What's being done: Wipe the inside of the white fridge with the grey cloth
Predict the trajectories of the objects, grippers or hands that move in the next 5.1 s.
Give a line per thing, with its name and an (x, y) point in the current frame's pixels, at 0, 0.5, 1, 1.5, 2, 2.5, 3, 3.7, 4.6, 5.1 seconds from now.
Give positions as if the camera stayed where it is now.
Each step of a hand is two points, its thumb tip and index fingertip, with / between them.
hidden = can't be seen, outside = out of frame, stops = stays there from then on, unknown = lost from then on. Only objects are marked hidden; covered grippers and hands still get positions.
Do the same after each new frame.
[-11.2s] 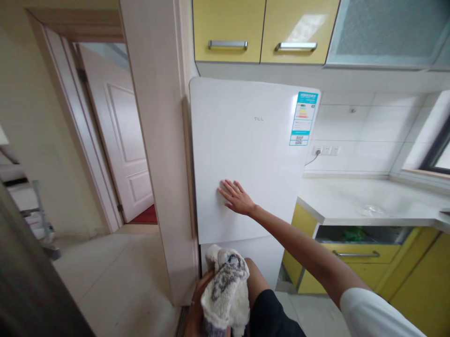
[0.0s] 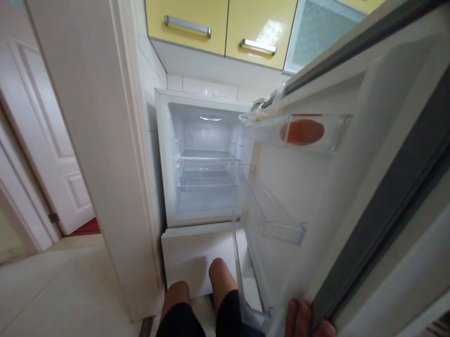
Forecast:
grey and white patterned cloth: hidden hidden hidden (305, 210) (260, 191) (258, 215) (270, 233) (326, 266) (402, 306) (337, 325)
white upper fridge door: hidden (341, 199) (349, 181) (351, 179) (345, 174) (347, 175) (345, 175) (342, 170) (337, 170) (335, 168)

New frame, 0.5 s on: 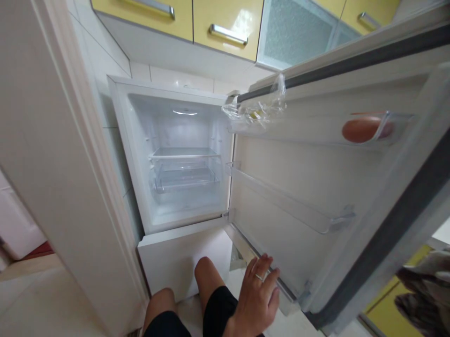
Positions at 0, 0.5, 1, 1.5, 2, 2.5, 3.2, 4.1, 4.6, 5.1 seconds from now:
grey and white patterned cloth: hidden hidden (281, 200) (240, 186) (239, 210) (252, 226) (301, 249) (359, 274) (311, 300) (259, 261)
white upper fridge door: (309, 187) (316, 170) (318, 167) (313, 163) (314, 165) (313, 164) (310, 160) (306, 160) (305, 159) (302, 161)
left hand: (270, 290)/(280, 272) (269, 271)/(281, 251) (278, 272)/(286, 249) (283, 277)/(287, 249) (278, 283)/(287, 251) (276, 278)/(286, 249) (273, 267)/(285, 245) (277, 264)/(285, 245) (283, 260)/(288, 246) unknown

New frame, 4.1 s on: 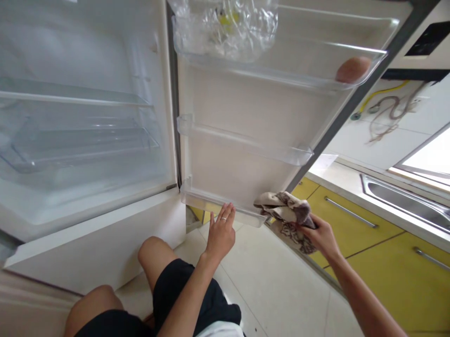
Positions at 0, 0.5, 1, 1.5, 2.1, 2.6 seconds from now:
grey and white patterned cloth: (288, 217) (253, 243) (211, 228) (166, 211) (163, 193) hidden
white upper fridge door: (260, 117) (259, 115) (256, 118) (252, 120) (242, 127) (245, 126)
right hand: (294, 222)/(294, 216) (247, 240)/(248, 233) unknown

